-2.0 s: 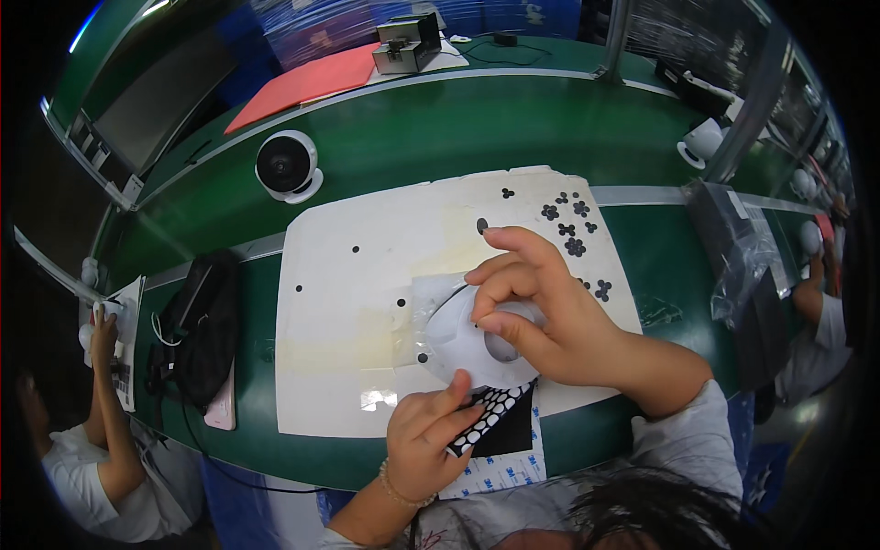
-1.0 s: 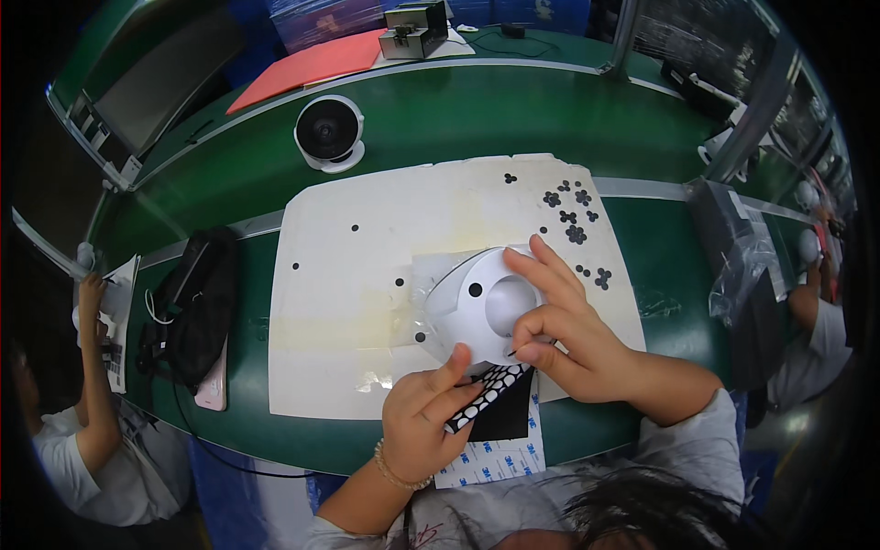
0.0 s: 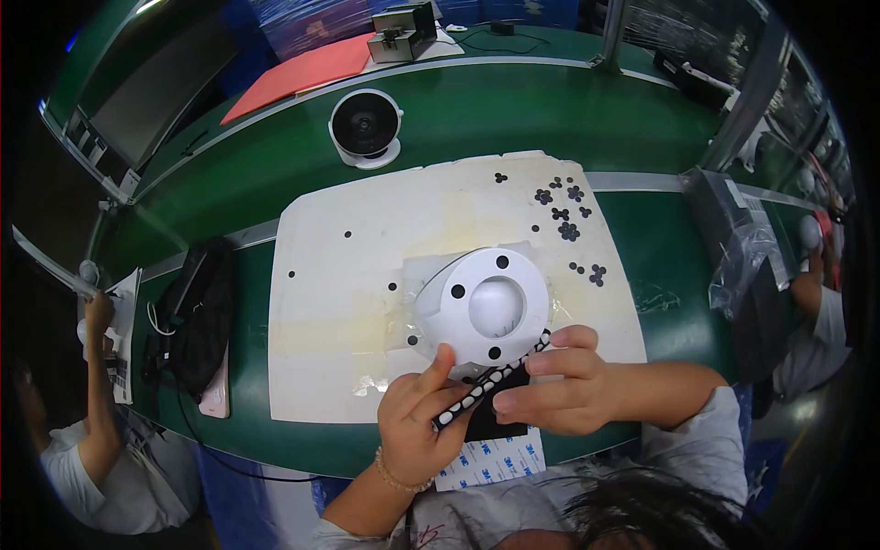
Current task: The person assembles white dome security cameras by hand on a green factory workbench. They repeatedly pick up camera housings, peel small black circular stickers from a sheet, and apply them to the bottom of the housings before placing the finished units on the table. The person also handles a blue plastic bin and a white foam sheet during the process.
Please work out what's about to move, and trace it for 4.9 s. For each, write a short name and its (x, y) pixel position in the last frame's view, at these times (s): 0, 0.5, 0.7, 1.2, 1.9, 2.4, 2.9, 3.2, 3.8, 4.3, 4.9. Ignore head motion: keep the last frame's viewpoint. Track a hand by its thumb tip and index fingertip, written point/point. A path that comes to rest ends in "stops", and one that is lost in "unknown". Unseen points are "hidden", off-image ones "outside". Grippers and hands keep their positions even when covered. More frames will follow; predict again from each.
white dome camera: (481, 305) (485, 306) (486, 306) (477, 310) (570, 164) (603, 123) (612, 252) stops
black sticker sheet: (492, 399) (497, 397) (498, 396) (499, 393) (443, 383) (342, 325) (327, 339) stops
blue bin with plastic liner: (261, 495) (261, 495) (261, 495) (261, 495) (261, 495) (261, 495) (261, 495) (261, 495) (259, 543) outside outside
black cable: (223, 462) (223, 462) (223, 462) (223, 462) (223, 462) (223, 462) (223, 462) (223, 462) (223, 462) (223, 462) (258, 539)
left hand: (466, 405)/(461, 392) (466, 404)/(459, 392) (465, 403)/(461, 392) (474, 395)/(468, 383) (401, 380)/(386, 355) (311, 304)/(263, 289) outside outside outside/(350, 548) outside outside
right hand: (514, 400)/(512, 391) (543, 328)/(543, 318) (543, 331)/(543, 321) (554, 338)/(543, 319) (610, 172)/(598, 162) (594, 160)/(593, 153) (568, 403)/(557, 386) (505, 463)/(501, 453) (317, 457)/(319, 439) outside/(353, 536) (292, 517)/(307, 534)

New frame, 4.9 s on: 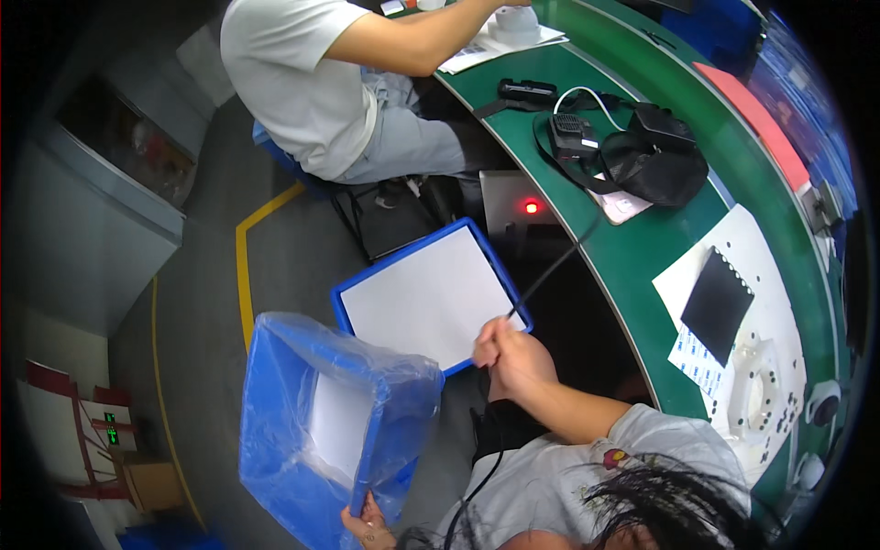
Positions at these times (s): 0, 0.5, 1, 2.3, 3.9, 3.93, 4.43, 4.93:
blue bin with plastic liner: (337, 423) (328, 476) (371, 494) (372, 395) stops
blue bin of dome cameras: (432, 302) (432, 302) (432, 302) (424, 313) (347, 468) (347, 474) (346, 481) (347, 464)
white foam sheet: (432, 302) (432, 302) (432, 302) (424, 313) (343, 469) (344, 475) (343, 482) (344, 465)
black cable: (512, 313) (574, 334) (552, 339) (461, 384) stops
left hand: (345, 505)/(352, 496) (354, 534)/(360, 523) (402, 525)/(406, 516) (359, 359)/(362, 363) outside/(345, 547) outside/(348, 548) outside outside/(360, 549)
right hand: (500, 320)/(482, 343) (593, 302)/(572, 310) (598, 290)/(563, 296) (513, 287)/(520, 291) (357, 399)/(358, 394) (346, 408)/(348, 403) (338, 418)/(327, 409) (347, 387)/(334, 381)

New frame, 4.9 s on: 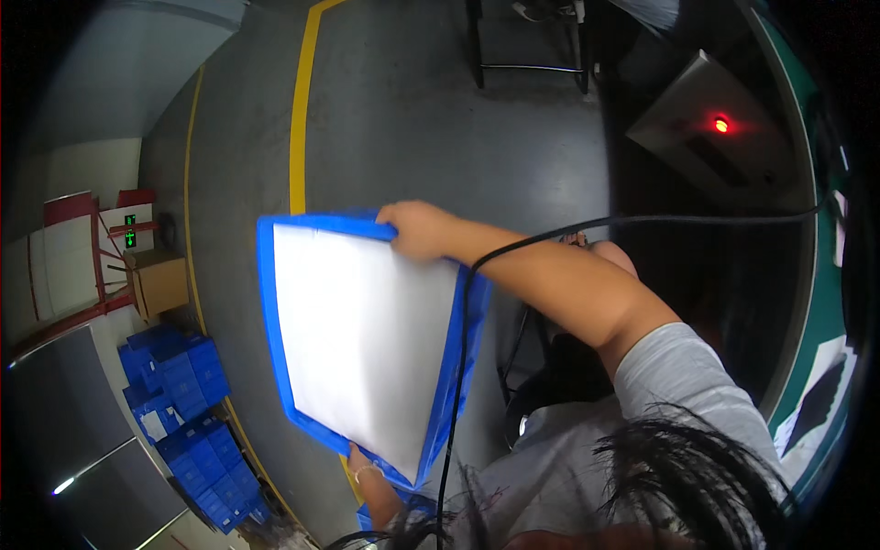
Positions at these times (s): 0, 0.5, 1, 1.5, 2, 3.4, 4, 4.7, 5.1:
blue bin of dome cameras: (369, 344) (391, 284) (363, 358) (367, 346) (363, 351) (412, 343) (486, 173) (473, 159) (504, 151)
white foam sheet: (364, 344) (400, 284) (372, 360) (353, 339) (350, 342) (420, 393) (544, 203) (588, 152) (634, 170)
left hand: (349, 425)/(349, 420) (331, 395)/(334, 393) (356, 450)/(361, 446) (361, 456)/(368, 456) (345, 459)/(352, 460) (324, 430)/(328, 432) (287, 270)/(289, 280) (270, 256)/(276, 265) (278, 221)/(284, 231)
right hand: (401, 239)/(384, 224) (477, 177)/(463, 159) (404, 257)/(387, 244) (380, 260)/(374, 241) (380, 286)/(380, 266) (492, 293)/(496, 264) (715, 131)/(712, 119) (698, 143)/(697, 133) (740, 182)/(739, 171)

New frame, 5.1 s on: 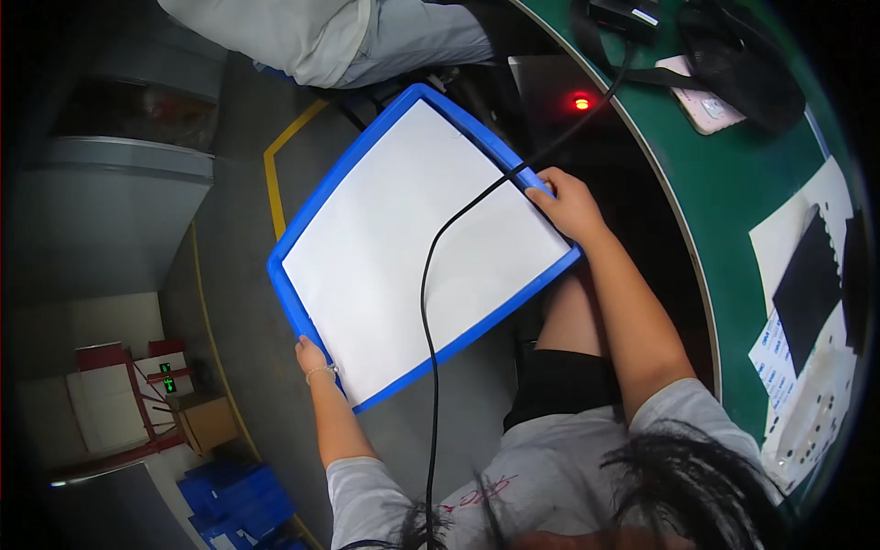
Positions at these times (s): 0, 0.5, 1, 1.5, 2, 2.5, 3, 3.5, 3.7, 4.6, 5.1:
blue bin of dome cameras: (419, 250) (452, 227) (454, 219) (449, 215) (443, 213) (453, 223) (496, 209) (496, 209) hidden hidden hidden
white foam sheet: (419, 250) (439, 223) (425, 233) (425, 225) (442, 213) (212, 232) (200, 286) hidden hidden outside outside
left hand: (299, 335)/(305, 341) (305, 282)/(308, 291) (325, 299)/(315, 299) (351, 293)/(332, 283) (346, 272)/(329, 271) (153, 361)/(130, 347) (135, 538)/(86, 498) unknown
right hand: (532, 195)/(539, 183) (579, 201)/(584, 194) (585, 183)/(598, 175) (579, 185)/(591, 180) (571, 191)/(579, 188) (559, 199)/(572, 184) (636, 406)/(701, 312) unknown

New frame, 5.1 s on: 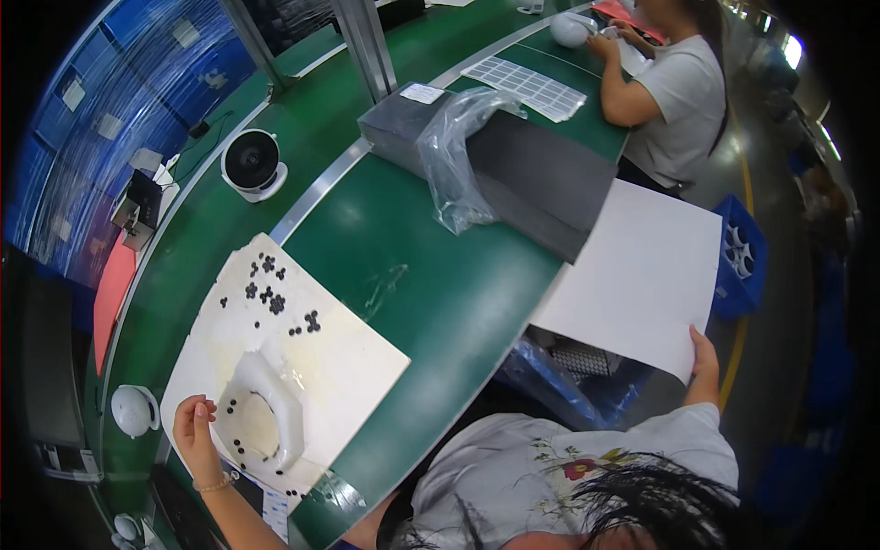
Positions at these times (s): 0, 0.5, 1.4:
white foam sheet: (635, 275) (625, 286) (588, 345)
left hand: (198, 405)/(202, 399) (176, 412)/(181, 407) (187, 454)/(189, 447)
right hand: (691, 323)/(682, 326) (681, 327)/(673, 326) (603, 405)/(588, 393)

